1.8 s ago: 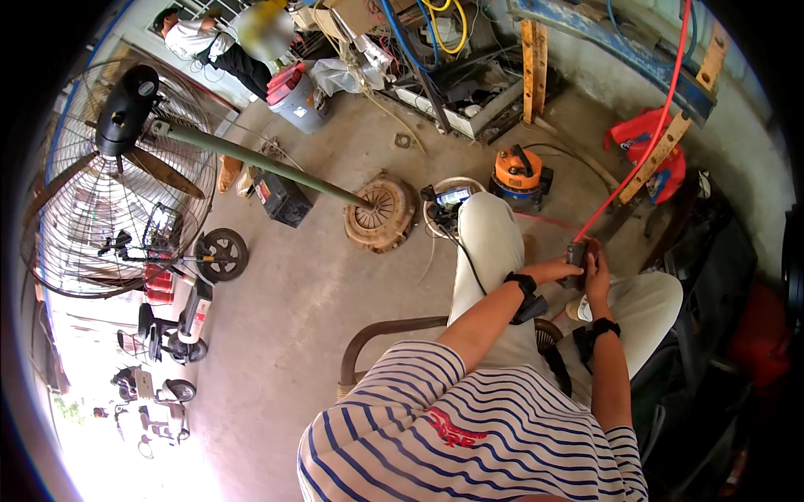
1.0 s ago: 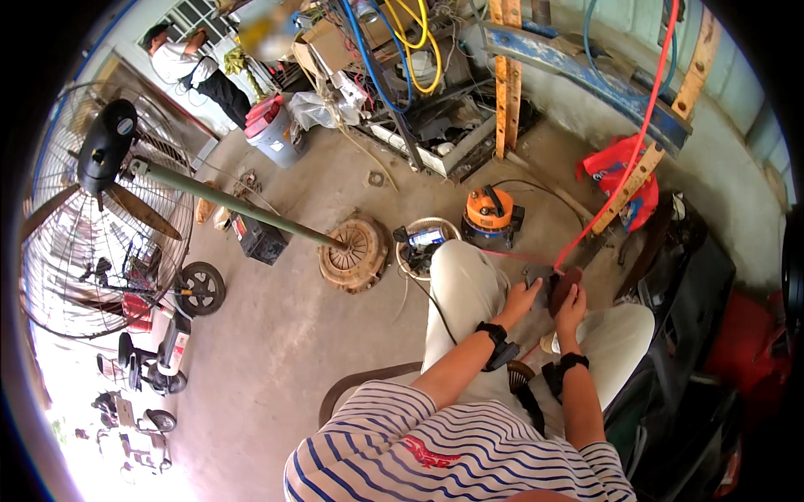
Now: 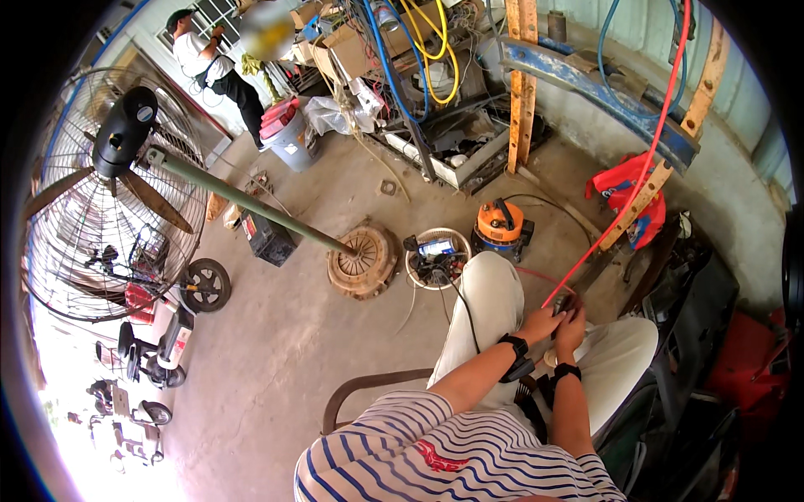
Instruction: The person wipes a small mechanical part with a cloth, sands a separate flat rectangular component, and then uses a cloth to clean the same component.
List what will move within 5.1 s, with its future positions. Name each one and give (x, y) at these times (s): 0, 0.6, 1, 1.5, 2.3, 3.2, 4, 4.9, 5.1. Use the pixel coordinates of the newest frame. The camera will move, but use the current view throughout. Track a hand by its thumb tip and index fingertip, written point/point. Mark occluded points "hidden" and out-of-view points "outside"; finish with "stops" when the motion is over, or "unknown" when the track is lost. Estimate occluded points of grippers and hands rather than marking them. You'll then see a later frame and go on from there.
flat grey metal control module: (560, 307) (550, 312) (550, 311) (550, 306) (543, 308) (539, 306) (547, 304) (547, 306) (543, 310)
maroon cloth: (574, 309) (566, 306) (569, 305) (576, 305) (569, 312) (557, 307) (581, 300) (574, 307) (563, 310)
left hand: (564, 311)/(552, 317) (551, 310)/(547, 316) (549, 308)/(550, 314) (540, 300)/(541, 307) (539, 307)/(533, 310) (529, 297)/(527, 301) (530, 296)/(530, 301) (542, 302)/(539, 303) (545, 288)/(545, 299)
right hand: (570, 308)/(578, 299) (561, 311)/(571, 302) (565, 309)/(576, 302) (578, 303)/(581, 299) (563, 311)/(575, 302) (558, 311)/(562, 291) (578, 306)/(573, 299) (575, 308)/(573, 303) (563, 309)/(564, 297)

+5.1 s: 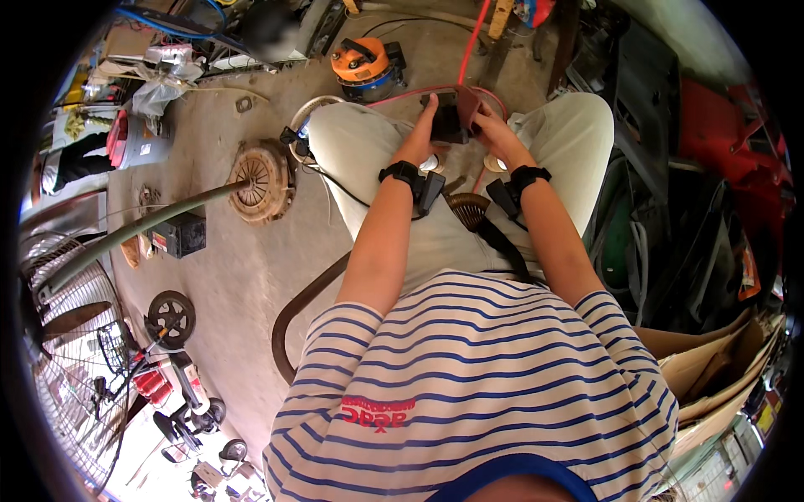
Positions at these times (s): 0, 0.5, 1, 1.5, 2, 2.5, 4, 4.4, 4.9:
maroon cloth: (469, 108) (459, 134) (481, 110) (484, 103) (481, 100) (471, 102) stops
left hand: (431, 94)/(443, 107) (427, 104)/(449, 110) (416, 100)/(444, 102) (404, 105)/(426, 109) (458, 112)/(434, 113) (456, 116)/(426, 114) (455, 116)/(420, 118) (450, 125)/(423, 110) (453, 118)/(457, 122)
right hand: (467, 107)/(463, 95) (454, 127)/(451, 124) (477, 103)/(468, 116) (480, 98)/(466, 106) (478, 104)/(478, 104) (468, 110)/(468, 104) (465, 111)/(463, 110) (464, 114)/(462, 110) (467, 113)/(474, 112)

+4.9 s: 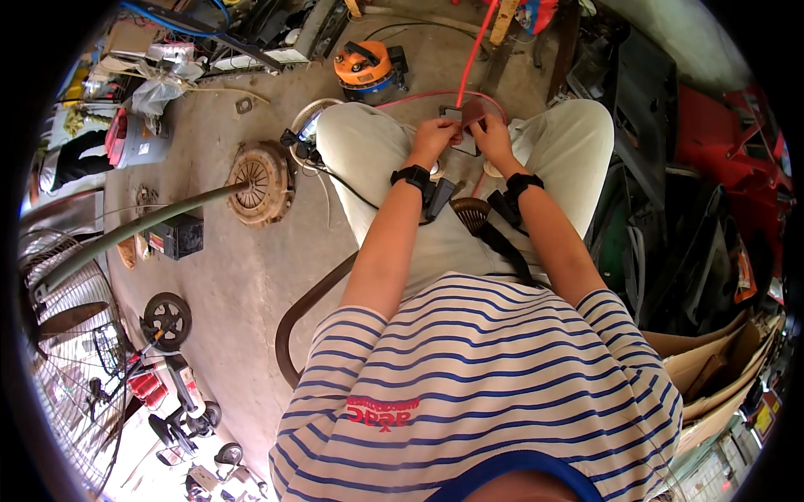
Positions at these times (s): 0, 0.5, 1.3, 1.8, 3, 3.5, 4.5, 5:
flat grey metal control module: (460, 131) (450, 136) (445, 139) (444, 136) (437, 116) (449, 120) (451, 146) (451, 143)
maroon cloth: (472, 113) (458, 124) (454, 128) (457, 125) (454, 116) (498, 101) (470, 130) (466, 123)
left hand: (456, 123)/(460, 127) (448, 129)/(452, 132) (446, 129)/(449, 133) (448, 135)/(449, 138) (417, 96)/(444, 105) (418, 94)/(439, 97) (448, 107)/(462, 120) (445, 106)/(464, 119)
right hand: (471, 119)/(477, 117) (463, 132)/(466, 118) (462, 135)/(463, 120) (463, 134)/(464, 119) (463, 129)/(460, 112) (506, 96)/(496, 86) (472, 127)/(465, 115) (470, 121)/(465, 105)

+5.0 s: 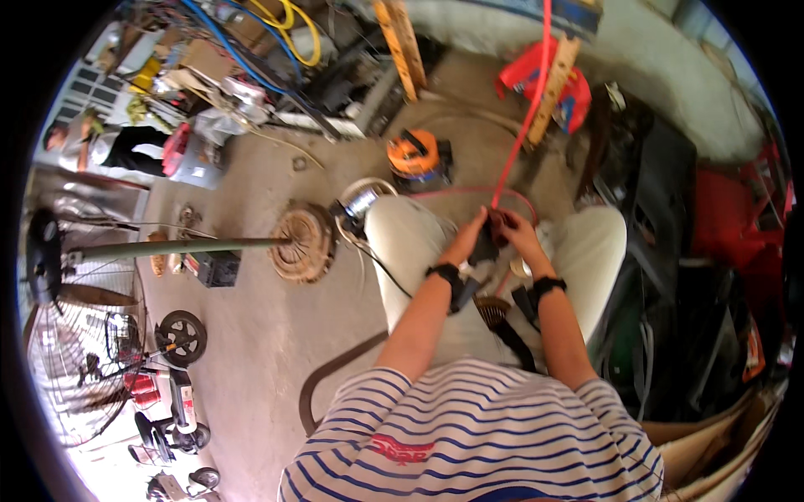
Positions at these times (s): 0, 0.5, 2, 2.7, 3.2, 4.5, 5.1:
flat grey metal control module: (484, 243) (488, 245) (488, 245) (488, 246) (488, 241) (493, 240) (484, 226)
maroon cloth: (499, 226) (502, 229) (499, 226) (500, 228) (501, 229) (492, 216) (496, 201)
left hand: (482, 209)/(498, 222) (484, 212)/(490, 221) (483, 222)/(480, 216) (489, 225)/(480, 219) (495, 229)/(483, 220) (495, 232)/(493, 221) (479, 206)/(484, 204)

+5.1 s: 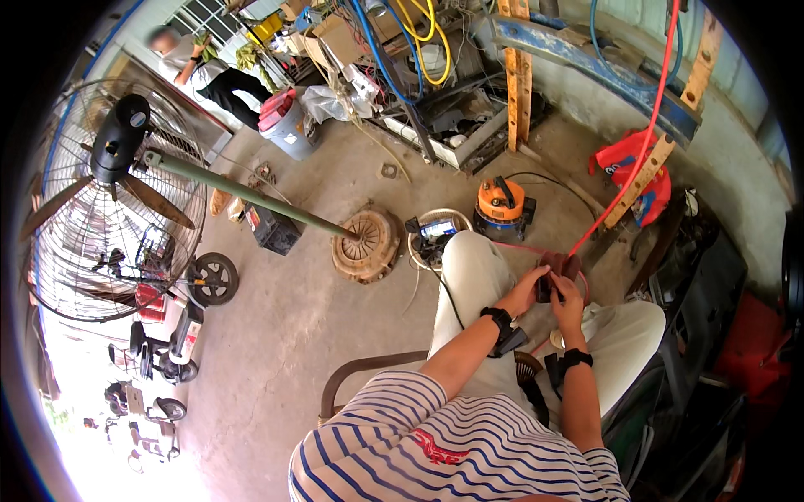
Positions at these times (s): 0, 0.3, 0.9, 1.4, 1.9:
flat grey metal control module: (544, 287) (545, 262) (418, 216) (424, 255) (442, 250)
maroon cloth: (562, 269) (559, 243) (429, 200) (434, 252) (449, 241)
left hand: (546, 268)/(551, 268) (549, 243)/(548, 235) (423, 209)/(418, 199) (430, 244)/(420, 240) (429, 231)/(422, 229)
right hand: (556, 290)/(555, 273) (554, 289)/(545, 275) (583, 279)/(581, 270) (583, 293)/(580, 286) (644, 186)/(655, 159)

